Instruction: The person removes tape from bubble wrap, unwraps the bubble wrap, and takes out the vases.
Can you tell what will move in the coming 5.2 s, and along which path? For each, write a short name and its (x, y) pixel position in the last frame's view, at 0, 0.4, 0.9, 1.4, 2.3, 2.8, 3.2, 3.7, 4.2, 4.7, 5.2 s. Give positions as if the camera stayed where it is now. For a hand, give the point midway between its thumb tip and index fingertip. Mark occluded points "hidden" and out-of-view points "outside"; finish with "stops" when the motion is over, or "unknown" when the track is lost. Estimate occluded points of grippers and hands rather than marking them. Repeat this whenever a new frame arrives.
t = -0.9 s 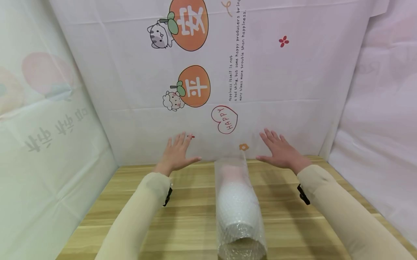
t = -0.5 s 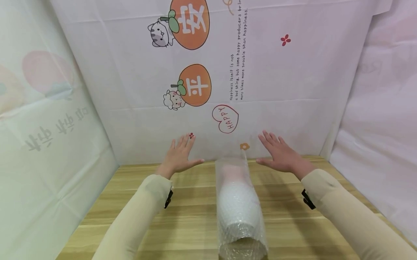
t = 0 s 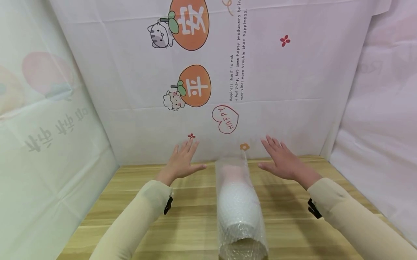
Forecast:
left hand: (206, 153) (208, 157) (209, 162) (215, 169) (226, 177) (229, 181) (229, 182) stops
right hand: (265, 153) (265, 158) (269, 165) (268, 171) (265, 182) (263, 187) (262, 192) (257, 195) stops

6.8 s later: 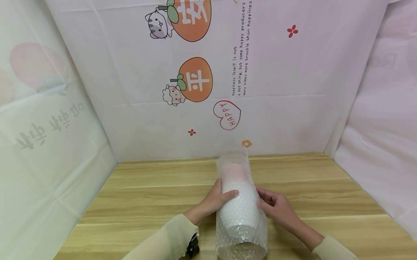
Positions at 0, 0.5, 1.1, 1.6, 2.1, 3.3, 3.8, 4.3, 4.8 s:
right hand: (259, 195) (259, 194) (261, 193) (262, 193) (263, 188) (255, 181) stops

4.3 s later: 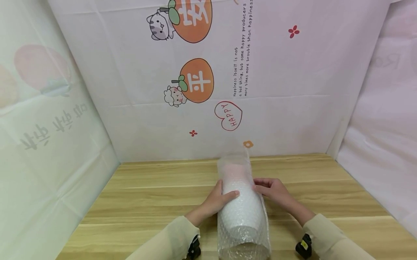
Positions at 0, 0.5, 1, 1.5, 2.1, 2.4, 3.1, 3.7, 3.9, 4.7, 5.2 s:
right hand: (257, 184) (257, 184) (256, 183) (256, 183) (256, 183) (256, 183) (257, 183) (259, 182) (259, 181) (261, 171) (256, 171)

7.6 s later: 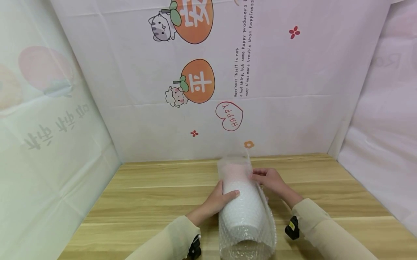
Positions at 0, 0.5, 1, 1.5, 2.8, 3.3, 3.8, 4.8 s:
right hand: (255, 174) (255, 174) (256, 173) (257, 172) (260, 166) (257, 160) (254, 161) (249, 162)

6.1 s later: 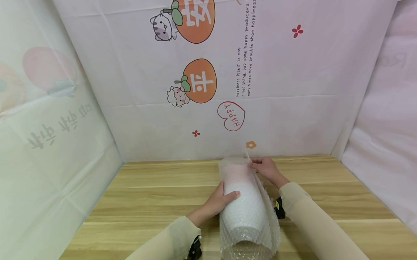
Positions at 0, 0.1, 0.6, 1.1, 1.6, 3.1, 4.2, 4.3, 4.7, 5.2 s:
right hand: (253, 163) (253, 163) (253, 163) (253, 163) (253, 164) (261, 165) (261, 170) (259, 167) (262, 167) (266, 169)

